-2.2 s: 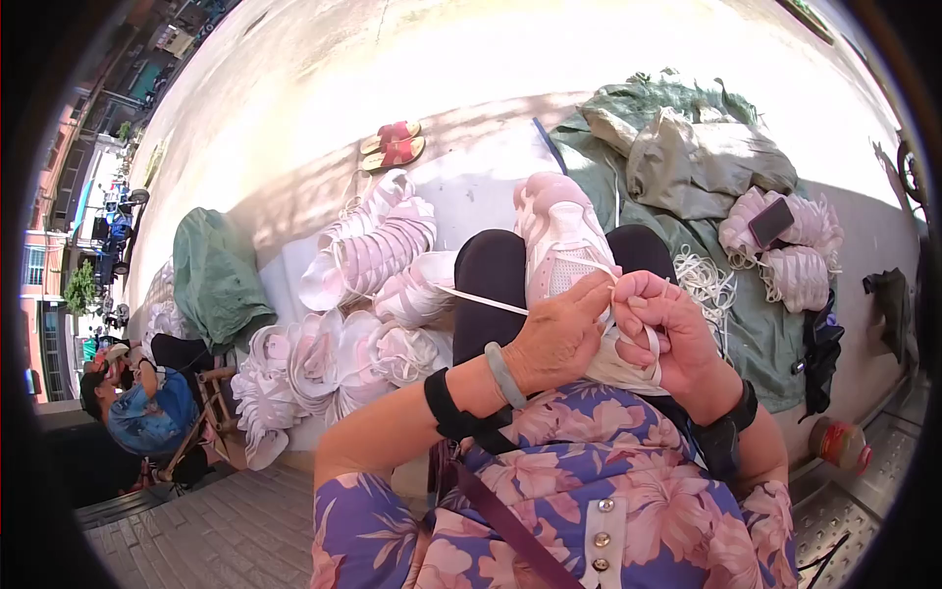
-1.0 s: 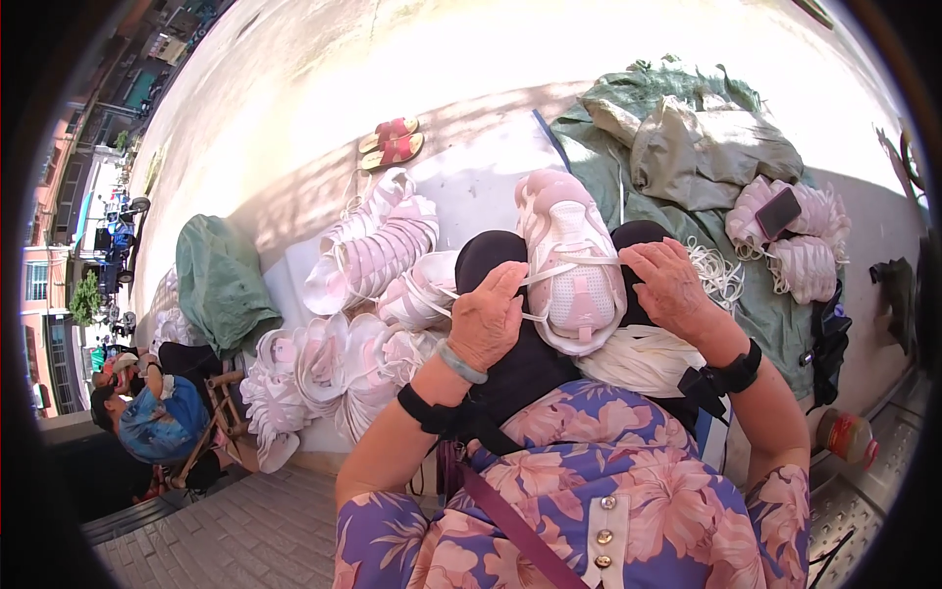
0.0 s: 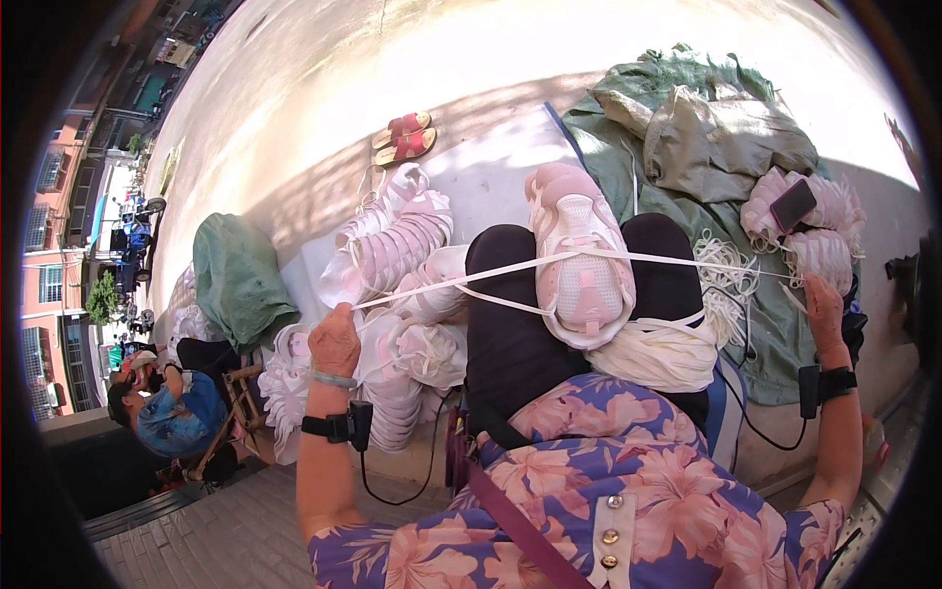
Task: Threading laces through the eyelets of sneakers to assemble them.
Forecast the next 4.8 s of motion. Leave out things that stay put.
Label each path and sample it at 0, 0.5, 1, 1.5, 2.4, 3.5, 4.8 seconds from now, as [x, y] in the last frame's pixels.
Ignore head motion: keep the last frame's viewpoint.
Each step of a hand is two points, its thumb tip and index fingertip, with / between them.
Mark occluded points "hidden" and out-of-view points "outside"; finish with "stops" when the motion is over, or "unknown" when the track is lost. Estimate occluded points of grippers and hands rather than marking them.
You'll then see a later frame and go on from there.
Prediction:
flat white shoelace: [577, 253] [578, 253] [583, 253] [582, 241] [578, 246] [557, 240] [545, 242]
left hand: [347, 316]/[349, 315] [236, 312]/[239, 313] [535, 280]/[533, 297] [531, 239]/[538, 254] [537, 251]/[537, 252] [547, 242]/[546, 234] [559, 272]/[554, 245]
right hand: [808, 284]/[808, 278] [882, 286]/[881, 284] [630, 259]/[627, 270] [622, 235]/[618, 238] [609, 243]/[611, 232] [584, 281]/[578, 247] [570, 267]/[575, 266]

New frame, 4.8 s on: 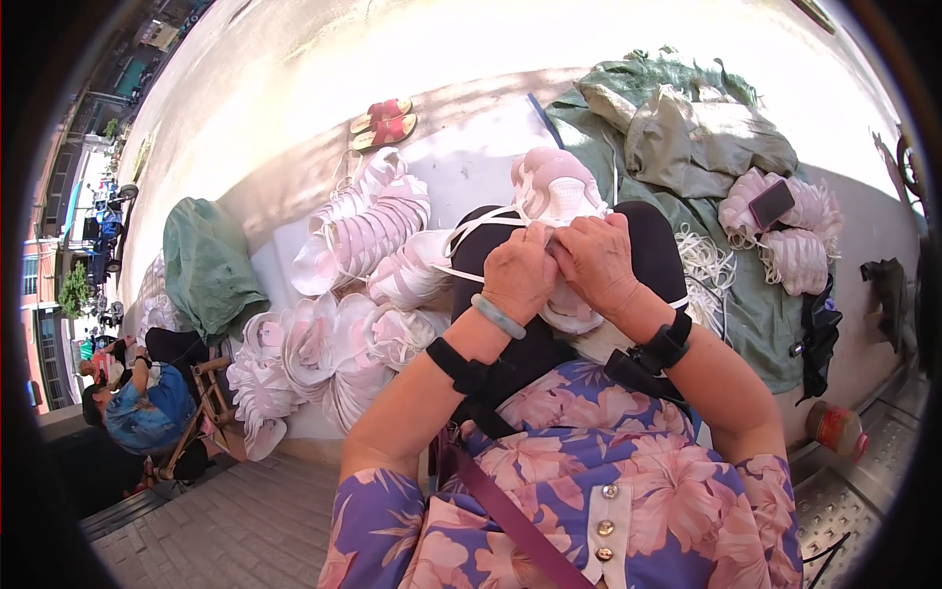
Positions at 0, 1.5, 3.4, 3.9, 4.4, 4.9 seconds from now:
pink and white sneaker upper: [568, 256] [573, 257] [568, 259] [576, 251] [584, 246] [583, 234]
flat white shoelace: [533, 224] [594, 243] [586, 246] [587, 243] [593, 222] [593, 220]
left hand: [546, 255]/[541, 228] [535, 248]/[529, 230] [538, 242]/[536, 230] [573, 234]/[571, 226] [584, 237]/[582, 222] [595, 218]/[591, 207]
right hand: [558, 250]/[562, 249] [740, 313]/[744, 311] [682, 283]/[697, 283] [590, 268]/[598, 222] [602, 249]/[599, 235] [616, 235]/[606, 227]

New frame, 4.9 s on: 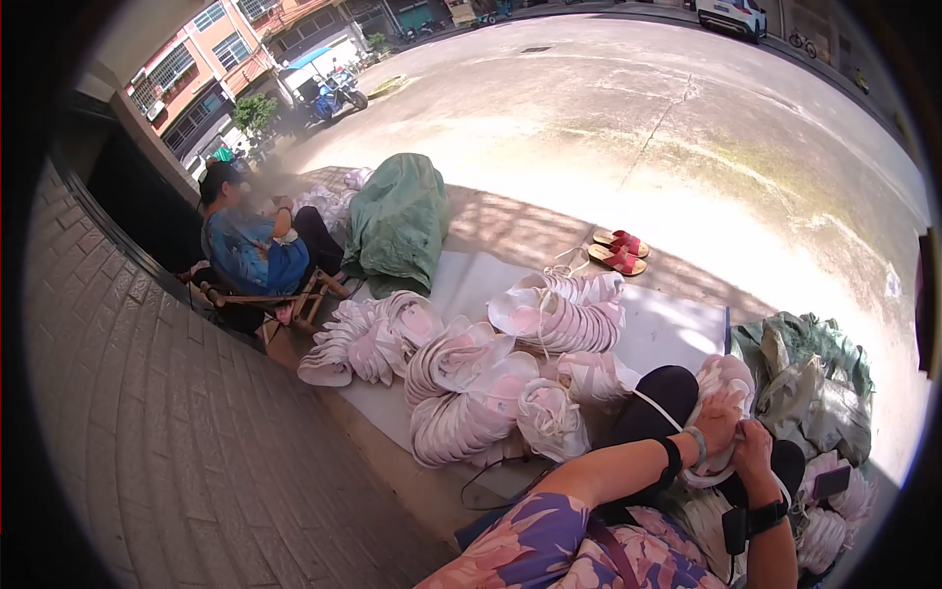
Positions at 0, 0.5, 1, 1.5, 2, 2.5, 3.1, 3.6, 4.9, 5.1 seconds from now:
pink and white sneaker upper: [721, 424] [727, 420] [702, 434] [692, 439] [693, 442] [689, 440] [683, 438] [691, 443] stops
flat white shoelace: [733, 418] [743, 424] [728, 438] [730, 430] [729, 439] [734, 430] [685, 428] [726, 433] [723, 426] [721, 425]
left hand: [735, 418]/[735, 410] [738, 424]/[739, 415] [728, 426]/[728, 419] [711, 414]/[713, 408] [725, 433]/[728, 423] [709, 432]/[715, 422] [482, 376]/[481, 370] [711, 430]/[725, 414] [721, 432]/[717, 420] [712, 426]/[702, 422]
right hand: [742, 435]/[739, 427] [744, 433]/[745, 428] [725, 451]/[735, 436] [730, 453]/[735, 447] [728, 450]/[732, 449] [726, 450]/[730, 448] [726, 455]/[731, 450] [730, 454]/[735, 447] [741, 431]/[743, 438] [738, 428]/[742, 435]

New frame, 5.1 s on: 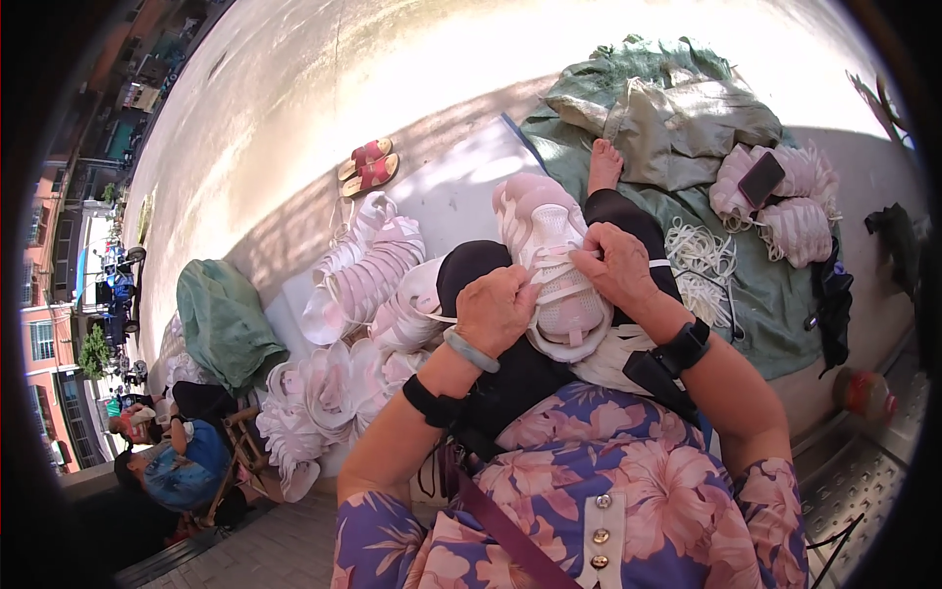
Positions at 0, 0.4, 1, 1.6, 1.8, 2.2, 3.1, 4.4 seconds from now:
pink and white sneaker upper: [564, 283] [564, 281] [564, 281] [557, 287] [566, 284] [544, 283] [544, 283] [560, 281]
flat white shoelace: [551, 271] [542, 280] [559, 271] [552, 275] [573, 271] [570, 250] [657, 224] [578, 265]
left hand: [537, 286]/[523, 290] [477, 308]/[471, 323] [482, 306]/[478, 315] [445, 339]/[445, 337] [496, 381]/[497, 379] [636, 444]/[643, 431] [733, 167]/[732, 173] [521, 284]/[525, 295]
right hand: [577, 255]/[593, 254] [584, 253]/[594, 254] [658, 276]/[669, 282] [676, 293]/[674, 283] [665, 283]/[661, 274] [568, 296]/[568, 281] [757, 205]/[746, 210] [603, 258]/[601, 282]

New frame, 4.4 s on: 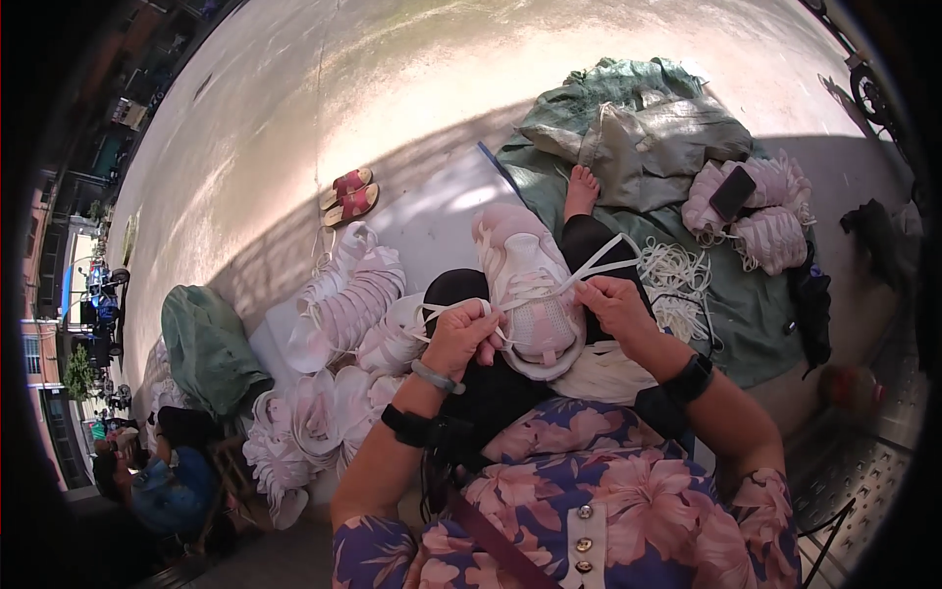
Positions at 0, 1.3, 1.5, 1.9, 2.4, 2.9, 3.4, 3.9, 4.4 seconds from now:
flat white shoelace: [551, 292] [535, 296] [531, 293] [528, 296] [513, 286] [511, 288] [511, 295] [505, 289] [516, 289]
left hand: [496, 312]/[501, 321] [490, 320]/[490, 316] [497, 324]/[497, 323] [493, 305]/[489, 303] [493, 296]/[489, 291] [500, 299]/[490, 298] [520, 333]/[501, 296] [505, 317]/[504, 296] [503, 317]/[504, 293]
right hand: [575, 283]/[573, 306] [574, 294]/[576, 292] [557, 299]/[561, 295] [558, 321]/[569, 315] [537, 318]/[528, 298] [537, 318]/[530, 299] [530, 318]/[531, 318] [519, 310]/[520, 307] [543, 318]/[548, 320]

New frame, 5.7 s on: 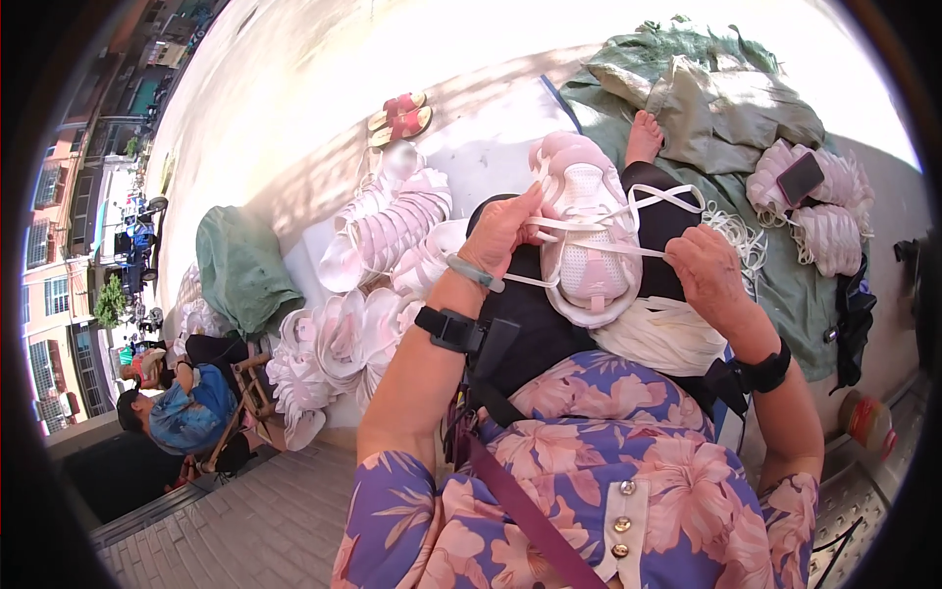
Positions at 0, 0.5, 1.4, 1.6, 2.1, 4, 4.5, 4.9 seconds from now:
pink and white sneaker upper: [590, 247] [597, 247] [600, 248] [603, 251] [606, 231] [593, 245] stops
flat white shoelace: [592, 236] [609, 239] [614, 229] [616, 216] [694, 273] [598, 230] stops
left hand: [527, 183]/[541, 216] [582, 236]/[574, 232] [590, 249]/[592, 234] [589, 233]/[593, 214] [677, 261]/[672, 271] [575, 275]/[574, 264] [574, 267]/[570, 258] [584, 265]/[587, 255]
right hand: [669, 259]/[672, 258] [671, 274]/[678, 227] [623, 258]/[637, 238] [635, 243]/[643, 249] [723, 261]/[708, 251] [618, 268]/[617, 253] [614, 265]/[611, 246] [618, 261]/[613, 241]

